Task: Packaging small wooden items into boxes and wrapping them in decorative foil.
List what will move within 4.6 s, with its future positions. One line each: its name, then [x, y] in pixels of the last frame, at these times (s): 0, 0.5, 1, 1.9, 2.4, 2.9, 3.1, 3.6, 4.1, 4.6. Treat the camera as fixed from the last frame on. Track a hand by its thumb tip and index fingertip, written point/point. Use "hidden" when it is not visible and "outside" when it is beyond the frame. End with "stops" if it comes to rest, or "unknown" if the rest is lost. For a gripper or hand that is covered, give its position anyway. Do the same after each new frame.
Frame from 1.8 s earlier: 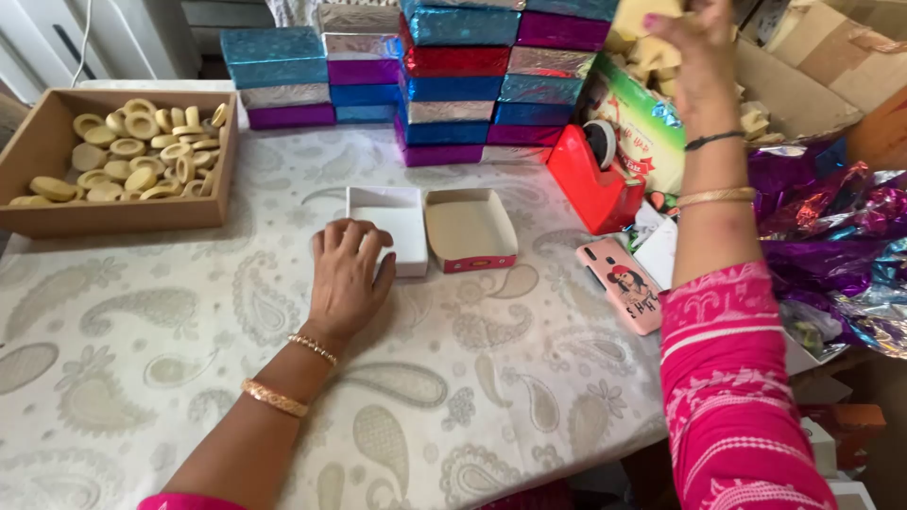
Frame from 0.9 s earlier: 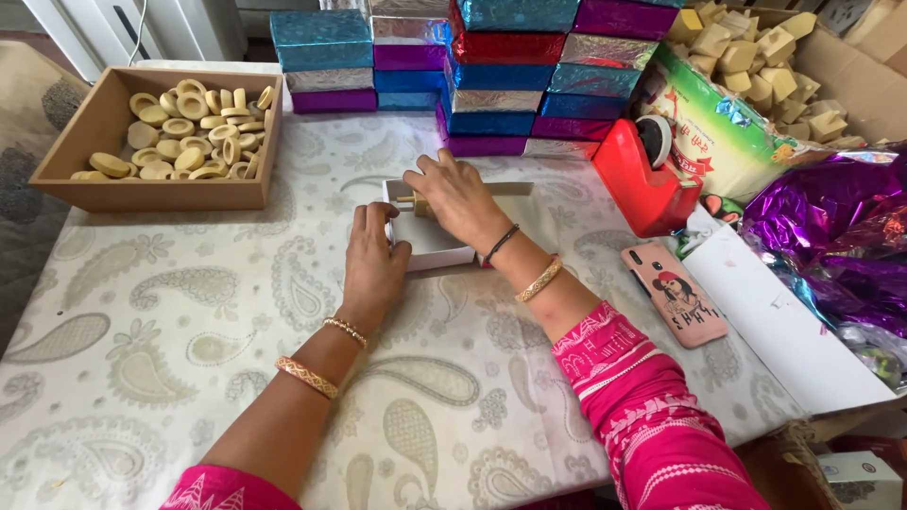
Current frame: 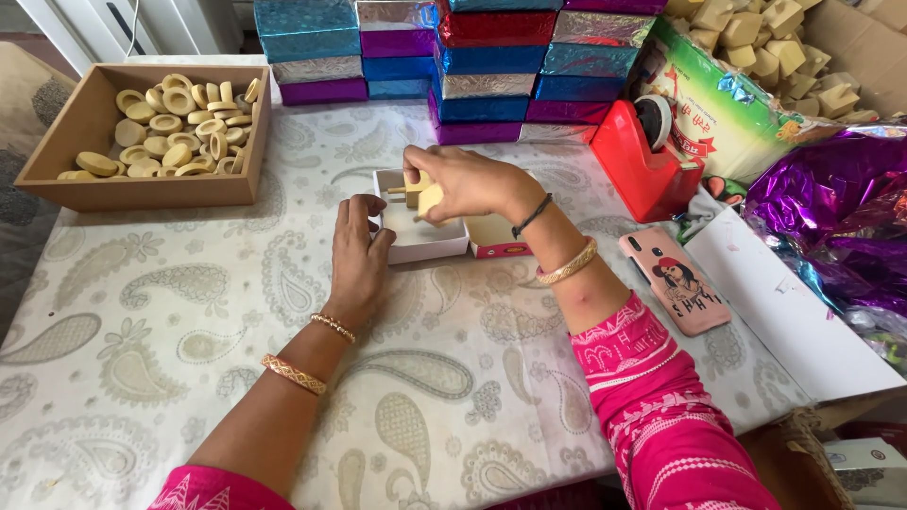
wooden spinning top: [429, 198] [408, 225] [422, 236] [433, 225] stops
round wooden disc: hidden hidden hidden hidden hidden hidden hidden hidden [173, 114] [150, 97]
left hand: [385, 232]/[380, 207] [386, 231]/[378, 206] [383, 233]/[383, 210] [304, 149]/[295, 140] [239, 101]/[242, 97] [224, 143]/[217, 119] [208, 108]/[184, 97] [256, 113]/[254, 99] [189, 122]/[194, 105] [173, 97]/[161, 76]
right hand: [426, 221]/[418, 179] [425, 232]/[398, 199] [429, 236]/[407, 230] [382, 373]/[382, 365] [352, 374]/[375, 372] [364, 368]/[384, 367] [367, 365]/[385, 361] [368, 361]/[388, 362] [359, 358]/[377, 362] [364, 354]/[381, 357]

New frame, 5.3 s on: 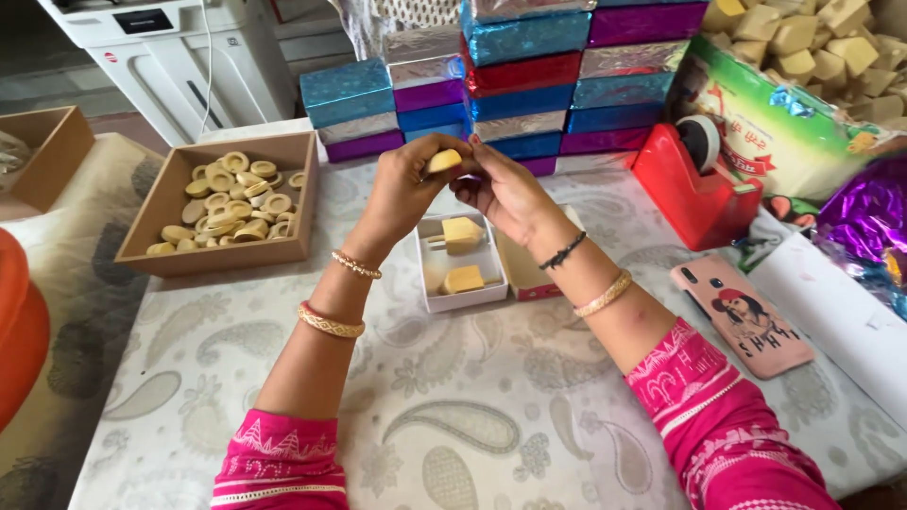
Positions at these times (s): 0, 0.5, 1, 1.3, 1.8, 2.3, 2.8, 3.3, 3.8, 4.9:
floral box lid with pink sides: [539, 259] [539, 259] [539, 259] [539, 259] [539, 259] [539, 259] [539, 259] [539, 259] [542, 252] [452, 185]
round wooden disc: [444, 162] [451, 157] [446, 178] [456, 187] [442, 223] [429, 256] [430, 264] [433, 268] stops
left hand: [464, 167]/[464, 148] [446, 167]/[454, 125] [450, 183]/[428, 134] [456, 185]/[436, 148] [456, 220]/[441, 176] [391, 187]/[396, 171] [409, 200]/[412, 188] [404, 197]/[407, 184] [434, 267]/[431, 245] [380, 148]/[385, 162]
right hand: [482, 139]/[460, 152] [450, 186]/[454, 155] [438, 205]/[440, 158] [446, 211]/[447, 170] [449, 238]/[447, 208] [433, 277]/[426, 257] [430, 277]/[428, 252] [429, 275]/[426, 249] [531, 225]/[529, 197] [480, 170]/[477, 153]

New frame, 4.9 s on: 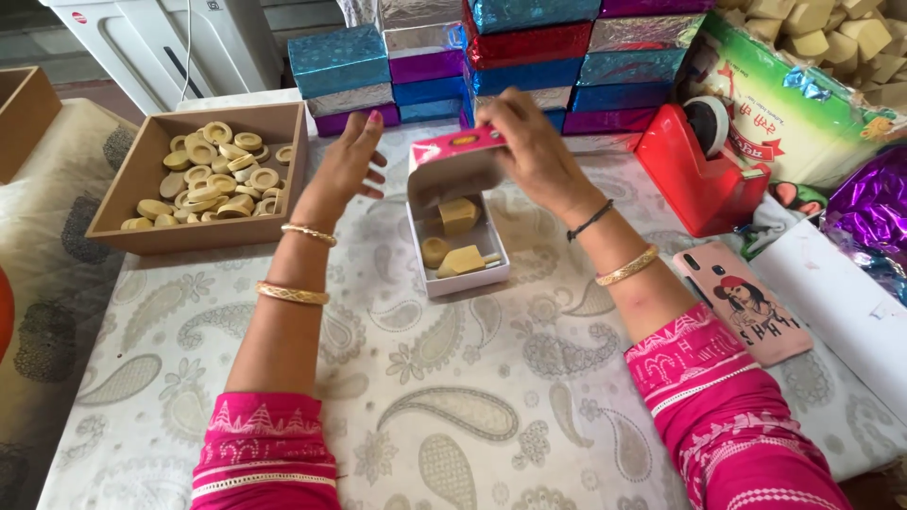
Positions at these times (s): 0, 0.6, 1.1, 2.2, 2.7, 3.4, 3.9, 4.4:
floral box lid with pink sides: [458, 160] [453, 191] [452, 208] [466, 230] [456, 227] [451, 232] stops
left hand: [377, 116]/[381, 131] [416, 173]/[409, 169] [436, 208]/[414, 178] [461, 259]/[444, 207] [454, 289]/[453, 204] [429, 290]/[439, 239] [418, 281]/[431, 248] [432, 290]/[431, 264]
right hand: [485, 144]/[484, 125] [484, 227]/[461, 174] [479, 207]/[483, 195] [487, 244]/[486, 212] [478, 219]/[485, 208] [476, 219]/[484, 214] [471, 225]/[485, 210] [470, 194]/[477, 184]

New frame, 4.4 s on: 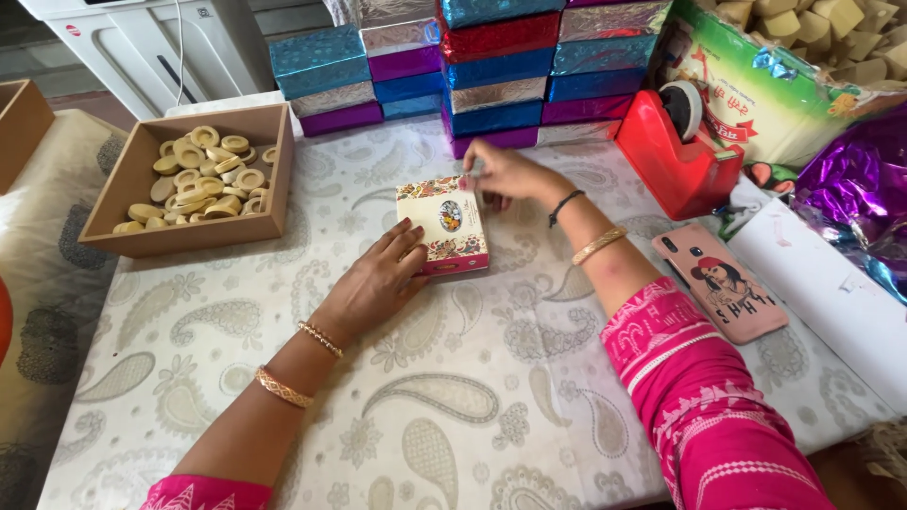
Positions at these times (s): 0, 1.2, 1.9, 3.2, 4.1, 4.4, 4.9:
left hand: [424, 282]/[422, 256] [437, 299]/[417, 210] [488, 263]/[492, 241] outside outside outside outside
right hand: [460, 186]/[467, 176] [578, 235]/[586, 212] outside outside outside outside outside

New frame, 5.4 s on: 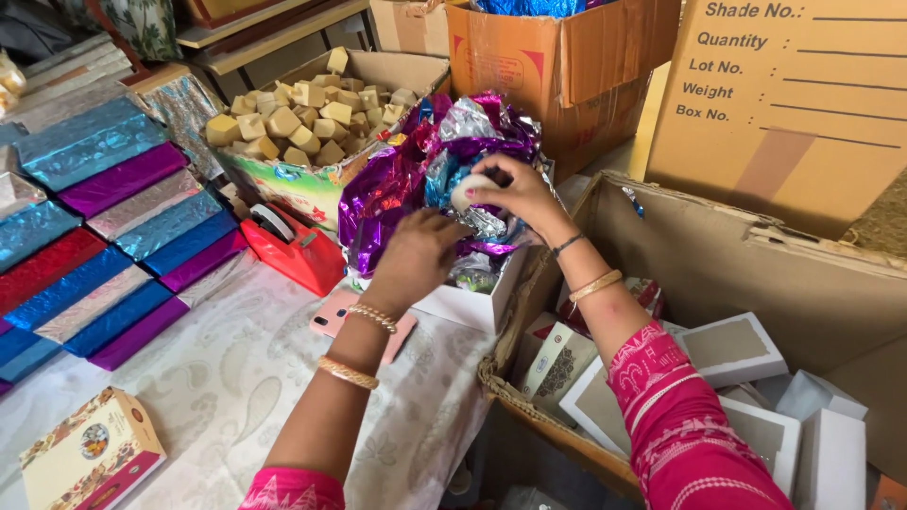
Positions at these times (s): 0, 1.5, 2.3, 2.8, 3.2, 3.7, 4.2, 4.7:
purple foil sheet: [371, 205] [384, 177] [383, 177] [395, 189] [386, 199] [397, 201] [396, 213] [395, 230]
crumpled multicoloured foil bunch: [468, 163] [467, 161] [471, 153] [478, 155] [480, 153] [483, 154] [487, 156] [491, 156]
left hand: [451, 254]/[467, 229] [371, 180]/[361, 177] [356, 189]/[353, 187] [375, 176]/[368, 173] [355, 174]/[360, 174] [392, 191]/[383, 170] [405, 220]/[403, 169] [396, 230]/[408, 196]
right hand: [468, 199]/[474, 174] [464, 220]/[470, 183] [413, 205]/[438, 215] [422, 228]/[428, 223] [419, 215]/[436, 220] [419, 221]/[438, 224] [423, 225]/[425, 203] [444, 207]/[434, 189]

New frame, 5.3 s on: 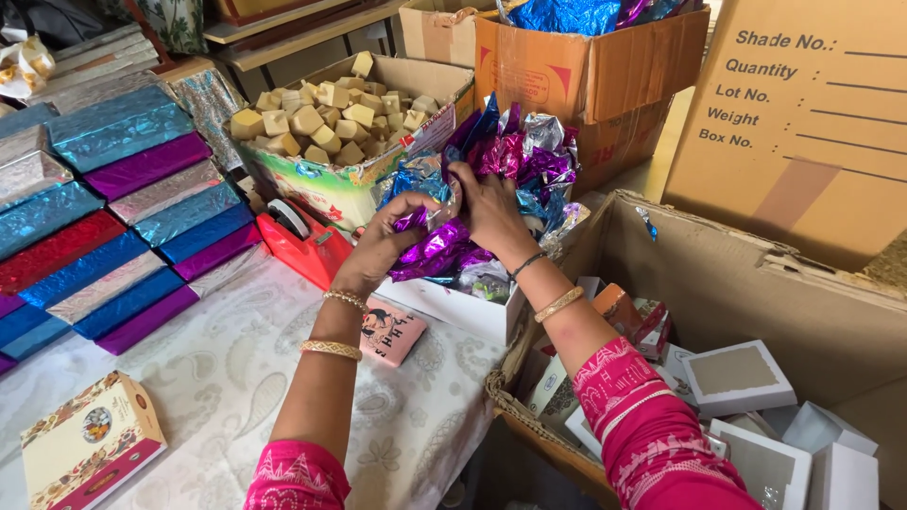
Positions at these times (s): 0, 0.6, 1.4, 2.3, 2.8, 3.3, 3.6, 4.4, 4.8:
purple foil sheet: [425, 237] [428, 236] [438, 246] [437, 243] [398, 205] [406, 197] [402, 182] [409, 180] [376, 170]
crumpled multicoloured foil bunch: [520, 163] [518, 162] [516, 167] [519, 165] [513, 166] [491, 182] [488, 176] [488, 154] [496, 164]
left hand: [424, 239]/[435, 209] [420, 229]/[434, 212] [421, 245]/[436, 231] [422, 224]/[417, 213] [347, 195]/[327, 185] [359, 203]/[370, 167] [397, 209]/[381, 176] [419, 240]/[438, 203] [324, 197]/[316, 147]
right hand: [450, 207]/[454, 166] [464, 190]/[457, 198] [450, 209]/[443, 204] [455, 175]/[445, 153] [447, 193]/[462, 197] [539, 140]/[529, 149] [499, 226]/[494, 174] [474, 227]/[437, 172] [491, 210]/[489, 163]

